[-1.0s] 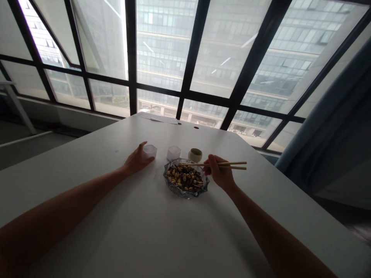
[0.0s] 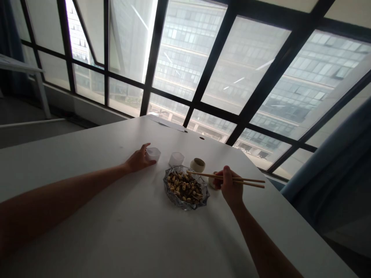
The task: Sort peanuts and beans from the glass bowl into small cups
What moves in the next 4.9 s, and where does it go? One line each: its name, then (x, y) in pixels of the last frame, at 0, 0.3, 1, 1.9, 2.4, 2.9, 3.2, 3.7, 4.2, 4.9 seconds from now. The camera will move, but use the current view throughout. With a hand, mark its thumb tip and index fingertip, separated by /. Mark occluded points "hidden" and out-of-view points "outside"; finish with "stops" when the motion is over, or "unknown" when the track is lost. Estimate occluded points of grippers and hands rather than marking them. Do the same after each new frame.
pair of wooden chopsticks: (226, 178) (224, 179) (222, 178) (232, 178) (236, 174) (209, 163) (222, 172) (227, 182) (217, 161) (211, 177)
small translucent plastic cup: (176, 160) (176, 160) (176, 160) (176, 160) (183, 152) (183, 153) (181, 155) (178, 158) stops
left hand: (155, 162)/(151, 144) (155, 162)/(152, 147) (153, 162)/(156, 148) (180, 161)/(179, 147) (180, 158)/(188, 143) (182, 160)/(188, 145) (181, 160)/(184, 145) (183, 158)/(180, 145) (155, 158)/(153, 142) (152, 158)/(149, 143)
right hand: (225, 165)/(216, 176) (224, 165)/(216, 177) (229, 165)/(222, 176) (230, 164)/(221, 176) (239, 164)/(236, 170) (207, 153)/(201, 162) (222, 157)/(212, 169) (226, 166)/(217, 178) (222, 147)/(211, 159) (203, 165)/(200, 177)

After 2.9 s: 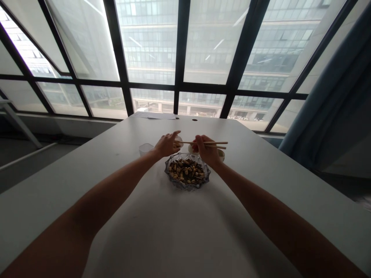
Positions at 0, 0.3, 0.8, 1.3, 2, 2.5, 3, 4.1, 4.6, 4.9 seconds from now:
pair of wooden chopsticks: (202, 144) (215, 148) (223, 156) (209, 140) (206, 156) (206, 157) (208, 155) stops
left hand: (179, 148)/(180, 132) (178, 148)/(177, 134) (179, 146)/(173, 135) (153, 154)/(146, 140) (151, 156)/(143, 142) stops
right hand: (197, 135)/(195, 145) (211, 136)/(206, 149) (218, 142)/(214, 155) (210, 125)/(204, 139) (195, 148)/(197, 160) (194, 149)/(197, 161) (199, 146)/(201, 158) (198, 151)/(202, 160) stops

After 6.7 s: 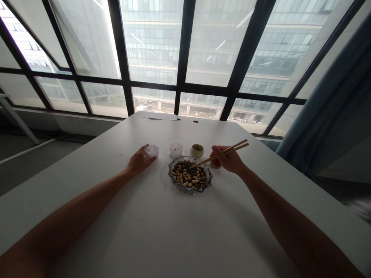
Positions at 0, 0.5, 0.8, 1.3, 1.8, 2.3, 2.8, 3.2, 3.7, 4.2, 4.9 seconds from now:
pair of wooden chopsticks: (220, 154) (224, 151) (209, 152) (183, 142) (206, 162) (216, 160) (213, 163) (213, 166) (221, 166) (222, 174) (206, 151)
right hand: (212, 145)/(211, 156) (217, 142)/(215, 154) (204, 142)/(198, 152) (175, 134)/(176, 144) (200, 154)/(198, 163) (208, 152)/(205, 162) (203, 157)/(203, 166) (201, 163)/(203, 170) (222, 156)/(215, 164) (212, 164)/(209, 168) (199, 141)/(195, 151)

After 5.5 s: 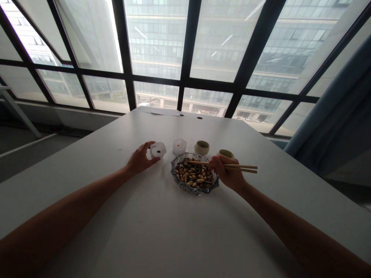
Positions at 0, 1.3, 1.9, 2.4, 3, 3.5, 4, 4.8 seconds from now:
pair of wooden chopsticks: (223, 165) (221, 172) (227, 161) (227, 160) (217, 156) (212, 148) (230, 161) (238, 171)
left hand: (159, 158)/(155, 143) (159, 158)/(153, 142) (159, 158)/(154, 142) (157, 157)/(155, 142) (159, 158)/(157, 143) (160, 159)/(157, 143) (159, 156)/(153, 142) (163, 150)/(159, 136)
right hand: (212, 158)/(210, 166) (209, 164)/(209, 173) (223, 150)/(217, 160) (228, 147)/(219, 157) (212, 145)/(203, 154) (204, 139)/(199, 147) (221, 150)/(216, 161) (242, 158)/(229, 168)

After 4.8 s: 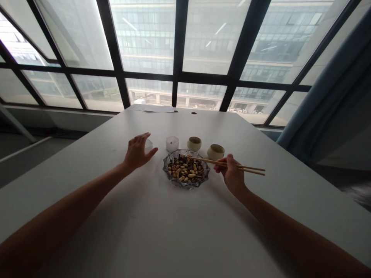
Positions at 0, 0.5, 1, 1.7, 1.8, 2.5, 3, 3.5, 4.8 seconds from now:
pair of wooden chopsticks: (226, 164) (225, 169) (223, 157) (197, 141) (197, 140) (230, 147) (229, 147) (240, 147) (230, 140)
left hand: (156, 148)/(151, 135) (175, 147)/(173, 134) (172, 147)/(176, 131) (172, 148)/(175, 132) (172, 148)/(175, 133) (173, 147)/(171, 134) (183, 145)/(181, 133) (200, 149)/(196, 134) (196, 148)/(197, 129)
right hand: (229, 153)/(219, 162) (229, 157)/(218, 166) (224, 146)/(213, 154) (191, 131)/(188, 141) (192, 130)/(189, 140) (217, 135)/(214, 152) (216, 136)/(215, 153) (230, 133)/(226, 150) (224, 129)/(218, 140)

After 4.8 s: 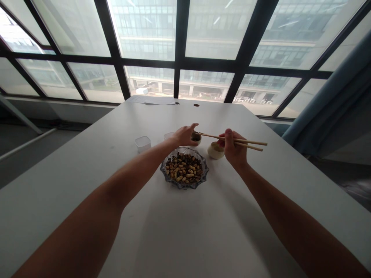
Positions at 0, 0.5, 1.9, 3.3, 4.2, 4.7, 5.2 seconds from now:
pair of wooden chopsticks: (232, 140) (226, 153) (222, 151) (264, 138) (262, 139) (249, 144) (218, 156)
left hand: (197, 144)/(198, 124) (200, 143)/(197, 127) (151, 149)/(142, 137) (191, 149)/(190, 136) (215, 158)/(220, 143) (215, 149)/(215, 134) (163, 133)/(161, 125)
right hand: (227, 128)/(220, 138) (208, 142)/(215, 162) (222, 134)/(217, 151) (254, 121)/(245, 138) (247, 129)/(245, 142) (235, 131)/(230, 148) (205, 149)/(206, 160)

